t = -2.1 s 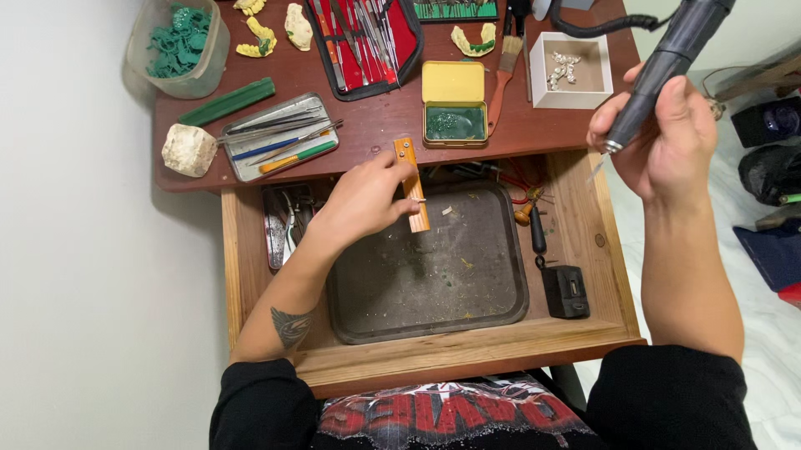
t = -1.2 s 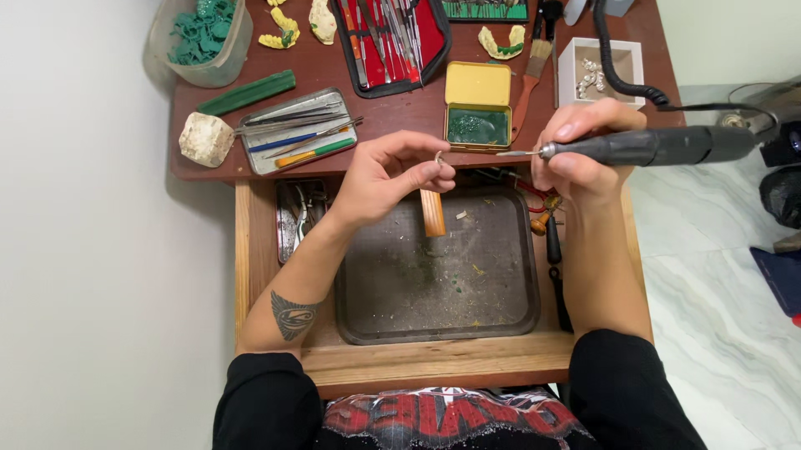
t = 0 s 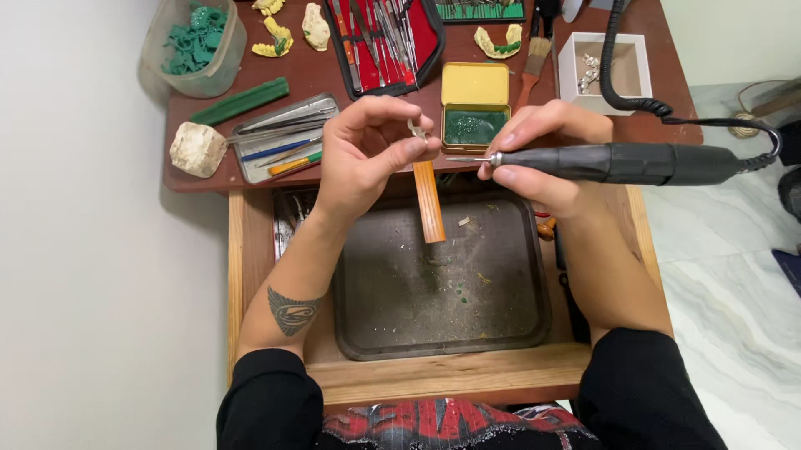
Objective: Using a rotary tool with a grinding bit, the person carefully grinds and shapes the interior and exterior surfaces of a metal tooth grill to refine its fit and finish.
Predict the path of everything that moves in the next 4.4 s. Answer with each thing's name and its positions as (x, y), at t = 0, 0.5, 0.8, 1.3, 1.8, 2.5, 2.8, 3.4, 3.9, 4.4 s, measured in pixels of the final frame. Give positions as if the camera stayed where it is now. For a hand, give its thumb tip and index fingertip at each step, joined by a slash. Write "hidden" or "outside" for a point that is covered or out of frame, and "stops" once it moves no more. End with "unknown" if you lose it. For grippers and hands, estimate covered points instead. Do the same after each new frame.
black rotary tool handpiece: (619, 164) (604, 174) (589, 182) (591, 182) (572, 175) (592, 171) (623, 177) (593, 181) (614, 116) (663, 128)
small metal tooth grill: (418, 131) (421, 164) (421, 169) (428, 174) (424, 177) (419, 159) (423, 154) (414, 178) (413, 127) (338, 193)
left hand: (423, 143)/(417, 108) (428, 176)/(424, 146) (428, 181)/(421, 152) (437, 187)/(425, 160) (432, 187)/(422, 167) (428, 170)/(420, 142) (435, 161)/(427, 142) (421, 186)/(413, 175) (401, 133)/(419, 125) (337, 199)/(345, 193)
right hand: (487, 175)/(504, 151) (498, 180)/(511, 155) (478, 182)/(496, 163) (475, 180)/(493, 165) (467, 183)/(482, 167) (484, 172)/(500, 155) (511, 174)/(531, 156) (487, 182)/(503, 164) (497, 119)/(517, 102) (544, 139)/(557, 121)

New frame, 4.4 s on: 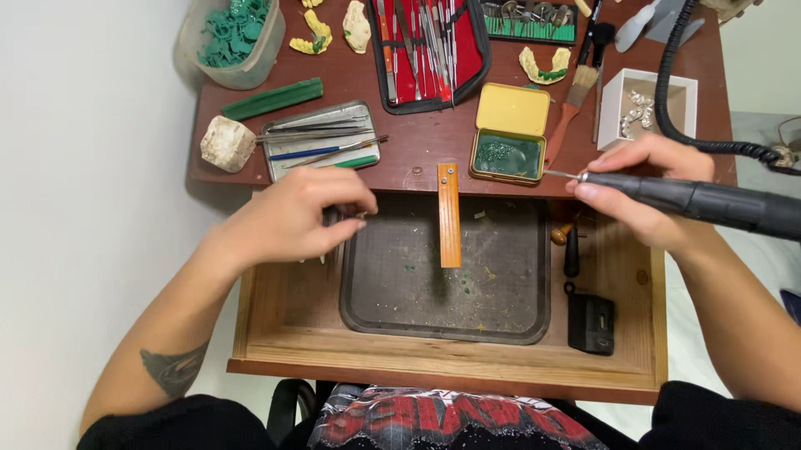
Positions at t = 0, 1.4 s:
black rotary tool handpiece: (701, 201) (634, 324)
left hand: (362, 221)/(370, 215) (314, 401)/(290, 389)
right hand: (577, 187)/(593, 172) (571, 280)/(584, 274)

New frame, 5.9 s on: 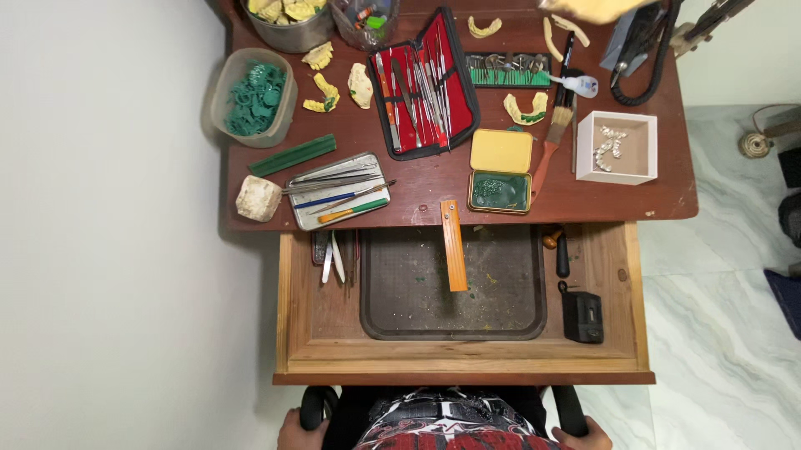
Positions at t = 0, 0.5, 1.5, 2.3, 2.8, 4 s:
black office chair with armrests: (441, 413) (434, 378) (430, 432) (429, 448) outside hidden
left hand: (328, 422)/(307, 418) (309, 366)/(292, 371) (263, 307)/(270, 308) (254, 376)/(256, 362) (175, 408)/(169, 383) (348, 322)/(358, 307)
right hand: (555, 428)/(570, 431) (558, 400)/(578, 413) (611, 347)/(593, 330) (628, 360)/(619, 355) (796, 326)/(763, 331) unknown

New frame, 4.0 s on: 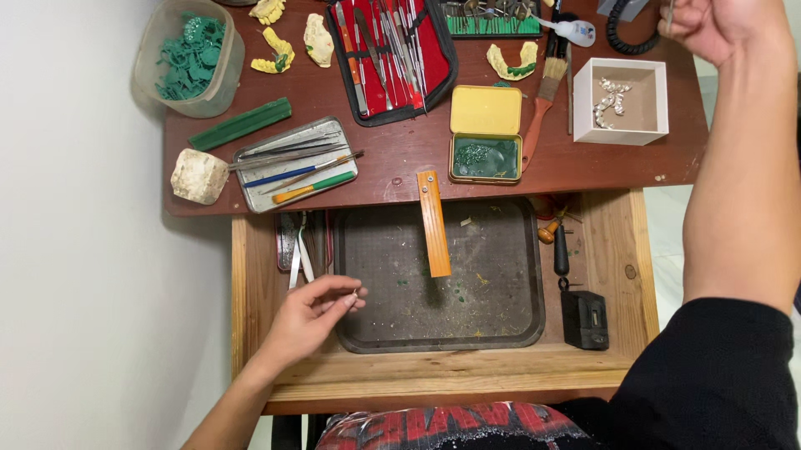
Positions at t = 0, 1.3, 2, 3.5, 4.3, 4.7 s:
black rotary tool handpiece: hidden (592, 258) (579, 247) (557, 259) (558, 268) (558, 268)
small metal tooth grill: (357, 294) (425, 231) (409, 235) (413, 244) stops
left hand: (353, 302)/(362, 287) (427, 241)/(416, 217) (416, 244)/(403, 225) (414, 246)/(406, 255) (405, 250)/(407, 264) (405, 250)/(407, 264)

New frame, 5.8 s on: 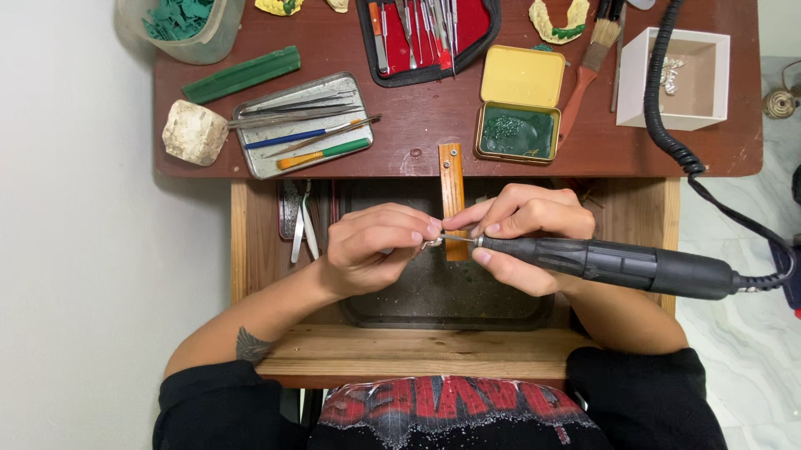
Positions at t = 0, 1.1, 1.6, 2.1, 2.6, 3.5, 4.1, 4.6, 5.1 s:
black rotary tool handpiece: (607, 262) (611, 268) (604, 272) (607, 273) (606, 266) (608, 248) (609, 242) (614, 226) (608, 237)

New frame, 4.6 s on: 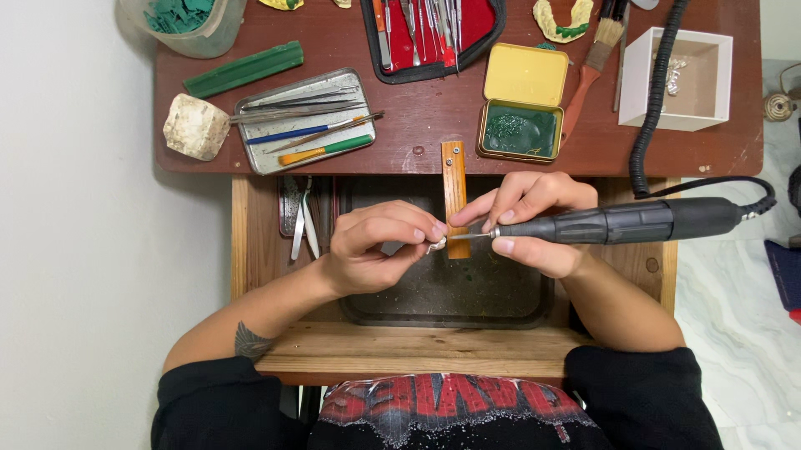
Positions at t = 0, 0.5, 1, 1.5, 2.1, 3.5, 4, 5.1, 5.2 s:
black rotary tool handpiece: (618, 224) (612, 235) (612, 237) (615, 239) (608, 233) (608, 281) (607, 282) (606, 278) (602, 275)
left hand: (439, 240)/(427, 242) (440, 241)/(428, 246) (439, 240)/(426, 245) (439, 240)/(427, 246) (440, 242)/(429, 242) (434, 237)/(437, 253) stops
right hand: (492, 245)/(502, 228) (481, 249)/(495, 235) (479, 250)/(493, 238) (479, 251)/(493, 240) (485, 253)/(496, 237) (469, 262)/(483, 253) stops

